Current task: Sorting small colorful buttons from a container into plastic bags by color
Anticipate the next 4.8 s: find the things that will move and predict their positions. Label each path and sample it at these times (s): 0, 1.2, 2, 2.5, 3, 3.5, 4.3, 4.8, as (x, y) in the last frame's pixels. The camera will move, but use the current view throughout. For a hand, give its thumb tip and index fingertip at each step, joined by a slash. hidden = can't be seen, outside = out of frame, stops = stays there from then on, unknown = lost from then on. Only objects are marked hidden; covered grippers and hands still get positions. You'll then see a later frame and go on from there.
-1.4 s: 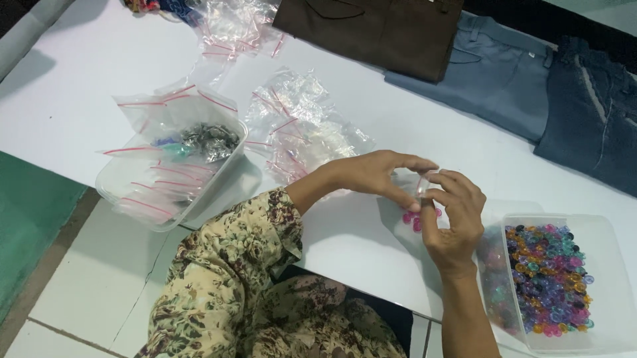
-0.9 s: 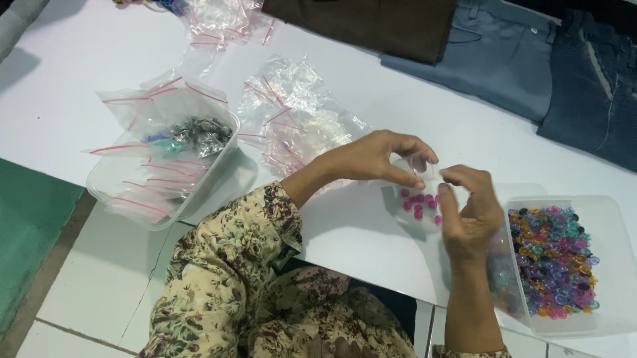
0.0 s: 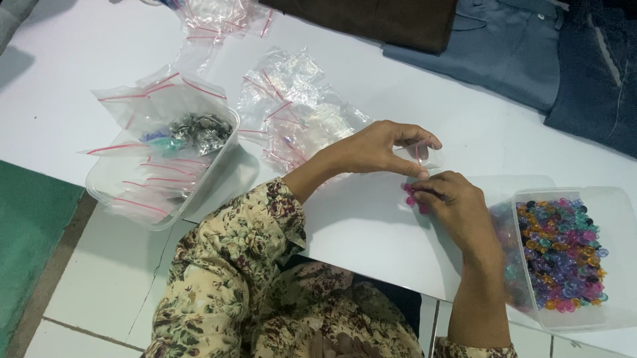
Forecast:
pink button: (410, 201) (410, 201) hidden hidden (444, 167) hidden hidden hidden
pink button: (426, 194) (426, 194) (426, 194) (426, 194) (426, 194) (426, 194) (442, 176) (455, 164)
right hand: (415, 191)/(413, 186) (444, 170)/(450, 160) (403, 195)/(400, 185) (430, 178)/(433, 169) (445, 168)/(448, 159) (447, 169)/(449, 159) (428, 186)/(428, 181) (450, 166)/(457, 153)

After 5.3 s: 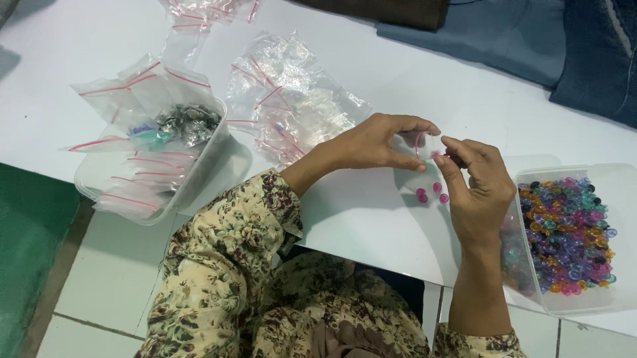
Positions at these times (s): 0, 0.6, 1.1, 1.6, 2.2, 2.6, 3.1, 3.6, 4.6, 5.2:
pink button: (437, 187) (437, 187) (437, 187) (437, 183) (417, 160) hidden hidden hidden hidden hidden
left hand: (422, 172)/(434, 132) (423, 174)/(439, 138) (422, 181)/(436, 139) (422, 184)/(435, 142) (421, 184)/(434, 143) (421, 186)/(435, 145) (419, 182)/(433, 142) (418, 183)/(433, 142) (418, 183)/(433, 145) (409, 116)/(442, 117)
right hand: (439, 152)/(447, 138) (454, 153)/(456, 141) (433, 192)/(439, 177) (439, 188)/(442, 177) (435, 164)/(440, 151) (437, 157)/(442, 144) (423, 186)/(429, 175) (427, 196)/(431, 185) (431, 157)/(438, 140) (401, 158)/(405, 142)

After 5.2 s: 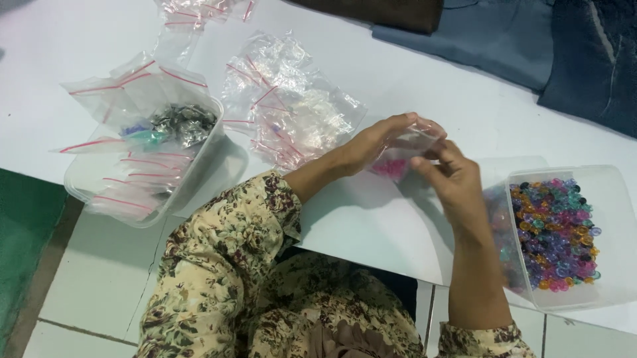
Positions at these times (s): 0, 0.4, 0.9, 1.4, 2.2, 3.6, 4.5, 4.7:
small clear zip bag with red seal: (406, 147) (444, 136) (449, 140) (445, 141) (445, 135) (457, 149) (439, 142) (435, 143)
left hand: (414, 117)/(445, 118) (430, 133)/(443, 128) (428, 172)/(430, 162) (428, 164)/(429, 156) (433, 148)/(427, 148) (442, 160)/(442, 155) (432, 139)/(432, 139) (430, 142)/(432, 136)
right hand: (404, 159)/(408, 143) (440, 144)/(440, 152) (442, 148)/(444, 149) (433, 148)/(433, 147) (432, 147)/(433, 147) (464, 145)/(466, 145) (448, 145)/(453, 149) (438, 149)/(440, 151)

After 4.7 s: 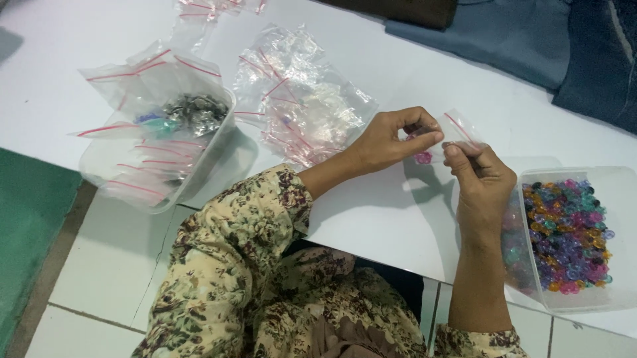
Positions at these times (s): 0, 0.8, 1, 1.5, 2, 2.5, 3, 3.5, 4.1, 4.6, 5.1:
small clear zip bag with red seal: (444, 140) (381, 146) (341, 143) (180, 99) stops
purple button: hidden hidden hidden hidden hidden hidden hidden hidden (461, 195) (425, 178) (396, 165)
purple button: hidden hidden hidden hidden hidden hidden hidden hidden (477, 211) (439, 184) (409, 164)
left hand: (440, 138)/(441, 133) (367, 154)/(373, 136) (273, 157)/(273, 132) (143, 133)/(128, 104) (191, 152)/(184, 125) (520, 214)/(538, 217) (532, 203)/(535, 208) (538, 204)/(547, 206) (473, 203)/(479, 195) (404, 179)/(404, 169) (406, 177)/(405, 166)
right hand: (447, 146)/(449, 148) (406, 152)/(401, 149) (359, 148)/(357, 150) (152, 73)/(156, 65) (309, 143)/(306, 108) (586, 261)/(582, 241) (579, 236)/(557, 220) (561, 233)/(552, 221) (509, 233)/(504, 216) (422, 178)/(418, 165) (417, 174)/(416, 163)

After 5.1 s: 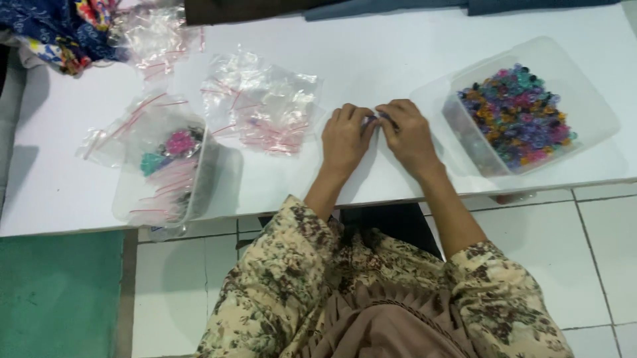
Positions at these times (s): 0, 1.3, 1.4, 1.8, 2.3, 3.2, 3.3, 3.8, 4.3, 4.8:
left hand: (375, 123)/(370, 114) (370, 123)/(372, 115) (370, 124)/(370, 116) (374, 121)/(373, 109) (482, 98)/(482, 95) (477, 99)/(479, 106) (487, 102)/(490, 110) (467, 92)/(475, 102) (376, 93)/(383, 89) (380, 87)/(387, 79)
right hand: (382, 116)/(377, 107) (390, 107)/(381, 99) (390, 107)/(382, 100) (395, 103)/(383, 96) (516, 94)/(510, 90) (507, 111)/(497, 101) (515, 115)/(503, 109) (517, 79)/(503, 71) (393, 90)/(388, 80) (396, 87)/(391, 77)

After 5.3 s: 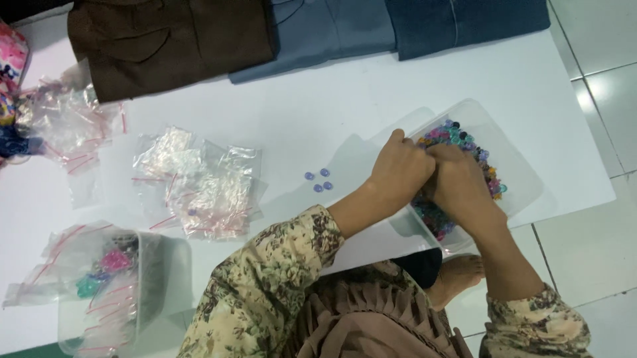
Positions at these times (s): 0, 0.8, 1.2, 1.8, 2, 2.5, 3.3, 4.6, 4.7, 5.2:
purple button: hidden hidden (308, 210) (316, 199) (318, 196) (318, 196) (318, 196) (318, 196) (318, 196) hidden
purple button: hidden hidden (333, 209) (324, 203) stops
left hand: (409, 165)/(413, 171) (404, 157)/(408, 157) (305, 214)/(304, 205) (354, 186)/(357, 178) (415, 172)/(413, 187) (414, 166)/(417, 186) (321, 221)/(317, 215) (416, 181)/(422, 201) (413, 178)/(421, 198) (312, 170)/(308, 163)
right hand: (423, 177)/(424, 160) (419, 166)/(429, 156) (328, 214)/(328, 209) (398, 194)/(396, 186) (444, 176)/(431, 162) (446, 178)/(433, 170) (330, 217)/(329, 209) (441, 195)/(445, 200) (439, 192)/(443, 192) (340, 198)/(340, 189)

